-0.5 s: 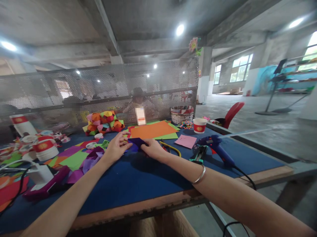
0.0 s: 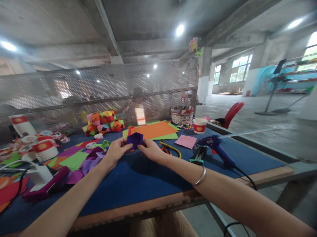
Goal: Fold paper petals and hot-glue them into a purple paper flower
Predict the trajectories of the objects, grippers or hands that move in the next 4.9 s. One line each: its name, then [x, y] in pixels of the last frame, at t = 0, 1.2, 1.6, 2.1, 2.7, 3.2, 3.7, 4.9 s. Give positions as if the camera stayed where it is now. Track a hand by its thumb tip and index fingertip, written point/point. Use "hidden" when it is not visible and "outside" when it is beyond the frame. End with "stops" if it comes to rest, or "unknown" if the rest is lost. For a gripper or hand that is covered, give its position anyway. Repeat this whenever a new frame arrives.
dark purple folded paper petal: [135, 140] [133, 145] [126, 142] [130, 147] [135, 146] [131, 144] [134, 142] [137, 142]
left hand: [136, 145]/[132, 143] [137, 148]/[135, 142] [133, 146]/[130, 142] [135, 152]/[136, 148] [139, 147]/[138, 147] [133, 147]/[133, 146] [134, 147]/[135, 148] [115, 143]/[113, 142]

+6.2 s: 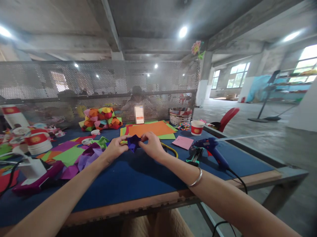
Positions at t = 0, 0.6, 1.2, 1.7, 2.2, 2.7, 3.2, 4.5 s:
dark purple folded paper petal: [134, 142] [130, 142] [133, 144] [132, 145] [133, 146] [132, 146] [132, 148] [132, 149]
left hand: [130, 148]/[133, 140] [131, 142]/[128, 141] [134, 146]/[135, 143] [133, 143]/[133, 144] [133, 144]/[133, 145] [135, 143]/[134, 143] [134, 145]/[133, 145] [133, 145]/[132, 149]
right hand: [140, 143]/[142, 143] [132, 142]/[133, 141] [135, 146]/[134, 147] [133, 145]/[135, 147] [133, 146]/[137, 146] [134, 145]/[133, 142] [133, 145]/[132, 146] [133, 147]/[133, 149]

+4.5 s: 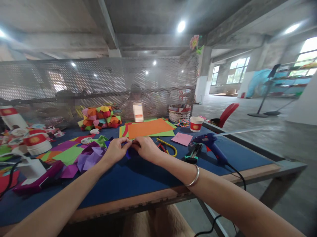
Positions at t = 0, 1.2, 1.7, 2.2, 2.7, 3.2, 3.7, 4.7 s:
dark purple folded paper petal: [131, 147] [132, 146] [132, 145] [130, 139] [131, 142] [131, 145] stops
left hand: [132, 143]/[131, 147] [129, 145]/[131, 146] [130, 145]/[131, 148] [126, 136]/[125, 138] [134, 142]/[132, 139] [133, 141]/[131, 140] stops
right hand: [132, 145]/[132, 147] [135, 144]/[134, 146] [135, 145]/[135, 146] [131, 140]/[134, 140] [135, 142]/[136, 144] [132, 143]/[133, 143] [133, 142]/[134, 142] [132, 140]/[131, 141]

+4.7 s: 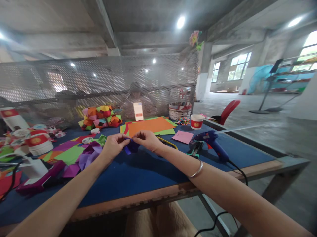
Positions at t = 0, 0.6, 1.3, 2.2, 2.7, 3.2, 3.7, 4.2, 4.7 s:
right hand: [132, 139]/[131, 140] [135, 141]/[135, 145] [136, 143]/[135, 145] [138, 140]/[136, 139] [135, 141]/[131, 138] [135, 141]/[131, 135] [134, 142]/[131, 138] [132, 138]/[133, 140] [134, 141]/[135, 145]

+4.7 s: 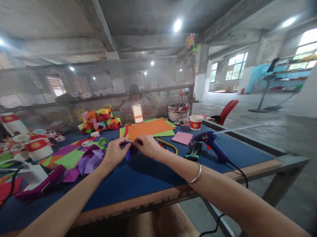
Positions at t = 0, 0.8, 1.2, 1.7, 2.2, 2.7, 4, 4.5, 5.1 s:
right hand: [134, 143]/[134, 147] [135, 145]/[134, 147] [135, 147]/[135, 149] [134, 145]/[134, 147] [135, 143]/[134, 144] [134, 144]/[134, 141] [139, 136]/[136, 136] [209, 143]/[216, 139] [196, 143]/[199, 146]

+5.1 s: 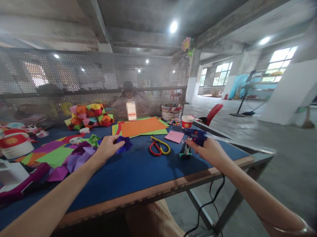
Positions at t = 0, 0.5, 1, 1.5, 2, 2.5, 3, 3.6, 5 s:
blue hot glue gun: [197, 137] [192, 144] [198, 139] [190, 132] [139, 136] [140, 140] stops
black and teal stapler: [186, 151] [187, 144] [189, 138] stops
left hand: [126, 142]/[129, 141] [126, 142]/[128, 141] [126, 141]/[127, 142] [127, 143]/[127, 143] [122, 142]/[123, 142] stops
right hand: [188, 141]/[191, 144] [190, 150]/[194, 149] [200, 144]/[201, 144] [181, 133]/[183, 132] [132, 139]/[133, 139] [135, 144]/[137, 144] stops

